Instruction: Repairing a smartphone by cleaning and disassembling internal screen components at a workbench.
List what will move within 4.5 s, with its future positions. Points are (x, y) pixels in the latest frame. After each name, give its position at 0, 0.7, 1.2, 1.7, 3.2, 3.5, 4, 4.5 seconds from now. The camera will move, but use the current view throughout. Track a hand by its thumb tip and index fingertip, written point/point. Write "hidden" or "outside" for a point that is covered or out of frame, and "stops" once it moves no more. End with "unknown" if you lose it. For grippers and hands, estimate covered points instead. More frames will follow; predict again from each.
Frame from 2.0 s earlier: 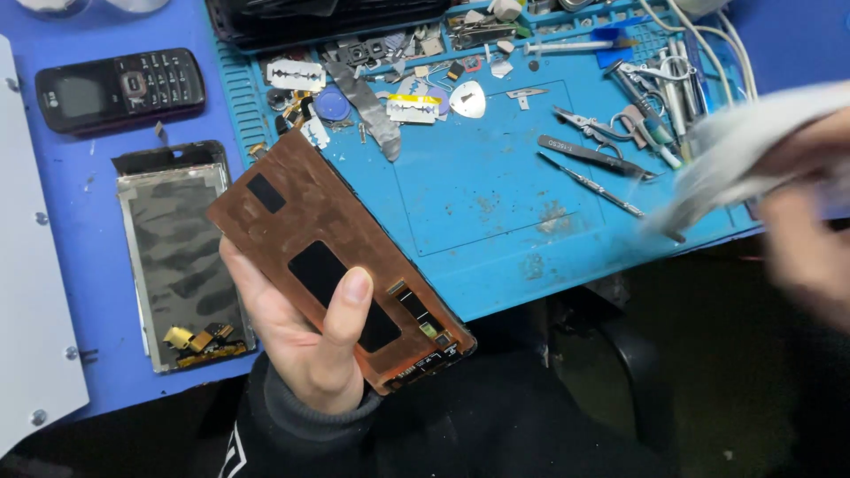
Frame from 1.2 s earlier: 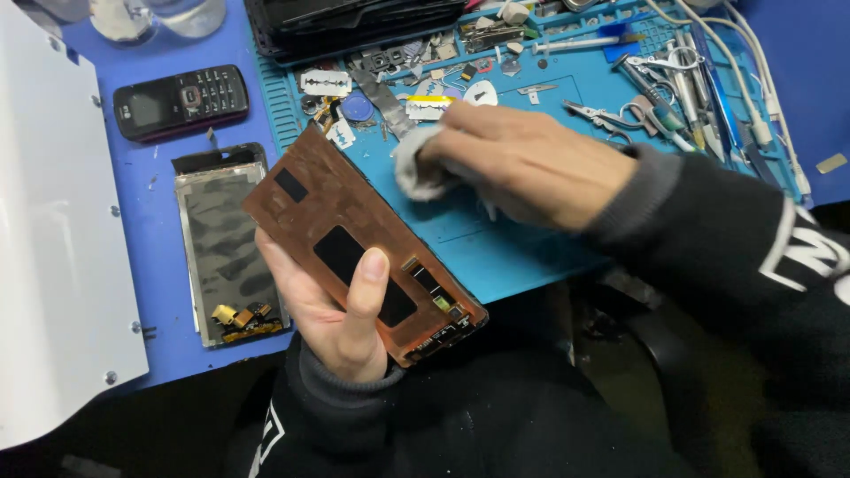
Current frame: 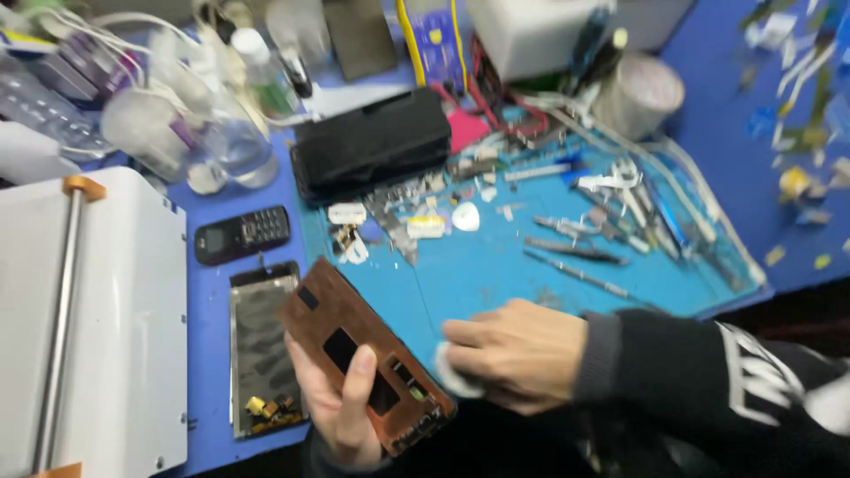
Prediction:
cracked phone screen with copper backing: (368, 356) (367, 347) (383, 336) (388, 342) (389, 332) (395, 333) (410, 332) (409, 342)
white cleaning cloth: (460, 370) (572, 322) (679, 273) (650, 199) stops
left hand: (364, 361)/(316, 295) (371, 344)/(329, 296) (389, 338)/(353, 290) (395, 352)/(345, 295) (399, 343)/(351, 293) (407, 340)/(352, 284) (418, 348)/(374, 290) (414, 351)/(373, 297)
right hand: (497, 381)/(468, 359) (600, 352)/(573, 331) (700, 273)/(677, 250) (539, 318)/(531, 270) (460, 325)/(454, 328) (457, 324)/(453, 326) (458, 325)/(456, 325) (460, 336)/(462, 339)

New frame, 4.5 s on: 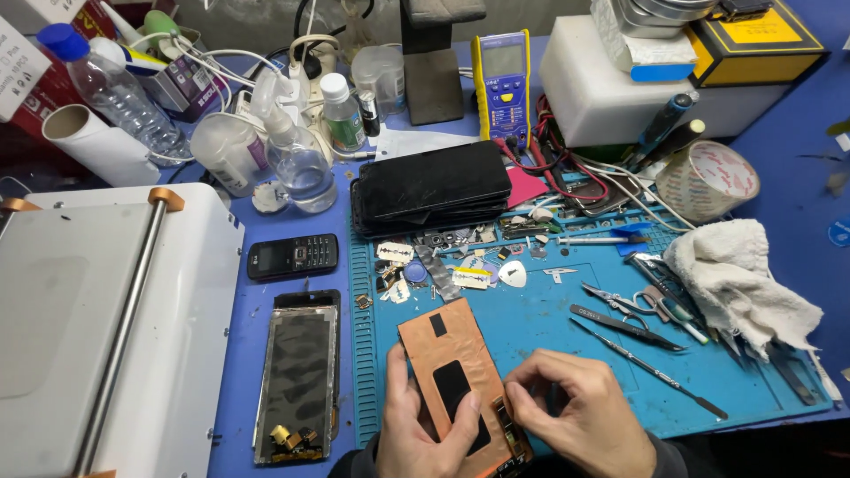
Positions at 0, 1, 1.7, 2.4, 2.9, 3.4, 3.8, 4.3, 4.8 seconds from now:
cracked phone screen with copper backing: (464, 392) (459, 393) (436, 378) (445, 376) (444, 379) (444, 379) (447, 380) (449, 386) (463, 387)
left hand: (468, 401)/(434, 339) (467, 400)/(424, 336) (448, 392)/(400, 335) (459, 397)/(407, 330) (459, 400)/(407, 333) (456, 398)/(407, 332) (457, 399)/(414, 333) (458, 405)/(419, 339) (465, 399)/(432, 329)
right hand: (513, 394)/(515, 397) (509, 388)/(509, 393) (520, 390)/(514, 390) (501, 382)/(502, 386) (503, 387)/(504, 392) (504, 391)/(505, 399) (510, 368)/(494, 364) (517, 382)/(518, 392) (502, 391)/(504, 391)

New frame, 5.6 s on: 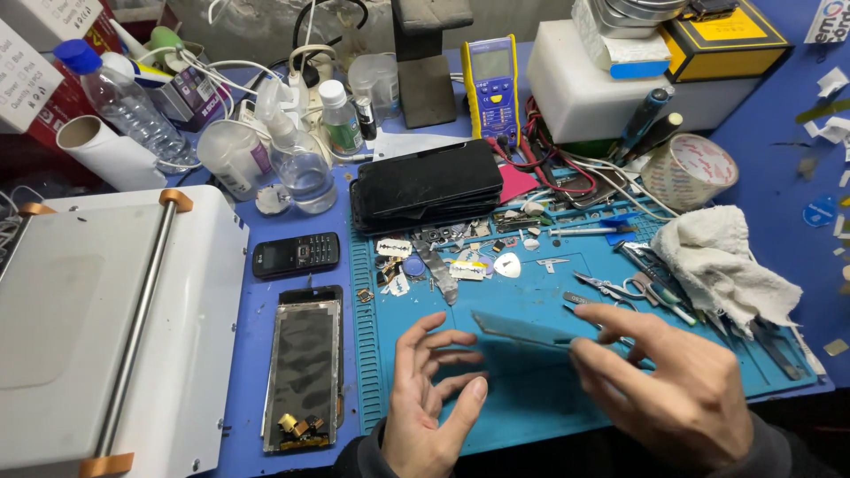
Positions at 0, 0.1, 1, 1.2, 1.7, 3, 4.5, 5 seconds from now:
cracked phone screen with copper backing: (547, 335) (539, 346) (542, 355) (540, 360) (542, 369) (546, 378) (540, 367) (546, 368)
thin metal pry spatula: (632, 344) (632, 344) (632, 344) (632, 344) (632, 344) (632, 344) (721, 319) (722, 315)
left hand: (476, 389)/(440, 316) (472, 386)/(432, 314) (514, 403)/(524, 360) (510, 393)/(517, 385) (507, 425)/(520, 402) (548, 447)/(551, 402) (598, 387)/(607, 363) (611, 390)/(611, 366)
right hand: (591, 367)/(580, 346) (576, 378)/(563, 360) (571, 390)/(571, 387) (565, 401)/(568, 397) (571, 416)/(563, 401) (691, 369)/(686, 351) (737, 316)/(739, 305) (714, 317)/(710, 298)

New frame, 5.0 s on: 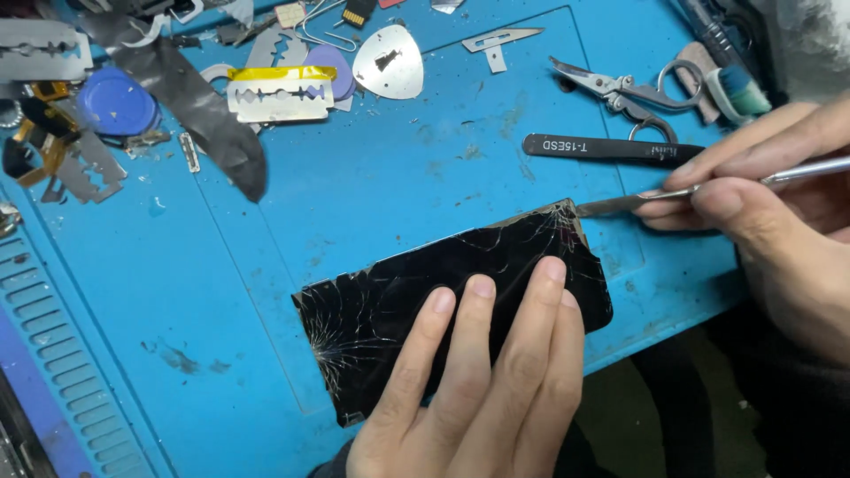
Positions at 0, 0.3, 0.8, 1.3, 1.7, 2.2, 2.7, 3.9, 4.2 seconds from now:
cracked phone screen with copper backing: (453, 311) (454, 317) (444, 317) (439, 315) (435, 315) (436, 314) (435, 316) stops
thin metal pry spatula: (744, 185) (756, 189) (781, 191) (787, 196) (770, 212) (770, 215) (780, 215) stops
right hand: (720, 183)/(718, 148) (762, 176)/(773, 131) (768, 180)/(800, 130) (772, 188)/(810, 146) (778, 187)/(825, 147) (786, 188)/(832, 147) (800, 175)/(831, 137) (788, 179)/(842, 131) (784, 179)/(839, 136)

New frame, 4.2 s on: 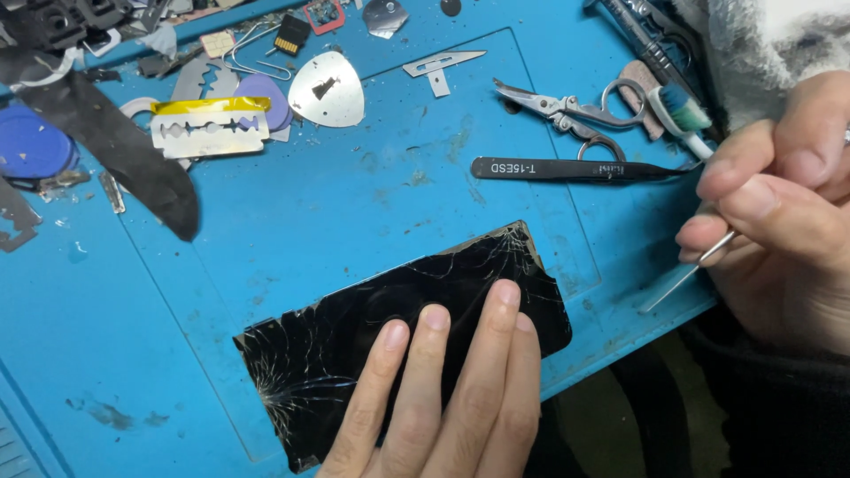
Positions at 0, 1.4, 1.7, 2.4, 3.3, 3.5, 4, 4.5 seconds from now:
cracked phone screen with copper backing: (405, 344) (418, 331) hidden hidden (418, 286) (424, 286) (418, 310) (380, 309)
thin metal pry spatula: (734, 231) (696, 197) (654, 195) (652, 154) (667, 163) (669, 167) (676, 173) (671, 165)
right hand: (749, 189)/(796, 146) (683, 204)/(720, 155) (639, 194)/(648, 180) (612, 170)/(626, 162) (597, 195)/(589, 179) (589, 203)/(586, 186) (598, 207)/(599, 192) (601, 202)/(633, 166)

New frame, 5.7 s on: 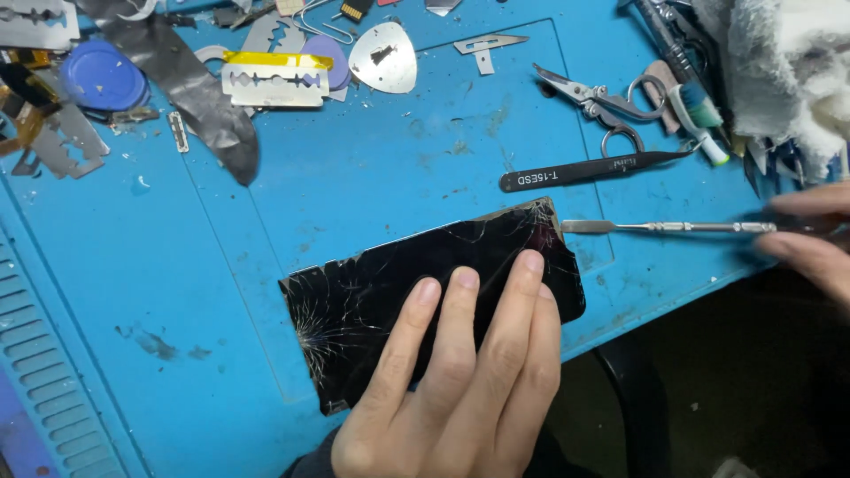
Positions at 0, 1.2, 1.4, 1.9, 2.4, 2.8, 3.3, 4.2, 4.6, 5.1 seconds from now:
thin metal pry spatula: (711, 227) (727, 199) (724, 197) (730, 191) (729, 191) (717, 198) (714, 203) (720, 203) (721, 206) (709, 210)
left hand: (534, 317)/(538, 297) (544, 346)/(553, 303) (553, 346)/(556, 299) (554, 342)/(558, 299) (557, 340)/(555, 304) (548, 333)/(551, 303) stops
right hand: (790, 242)/(771, 213) (700, 213)/(673, 186) (702, 215)/(674, 187) (703, 227)/(676, 177) (707, 219)/(676, 186) (711, 214)/(668, 191) (706, 218)/(673, 194) (707, 254)/(669, 197) (720, 248)/(671, 204) (678, 246)/(646, 195)

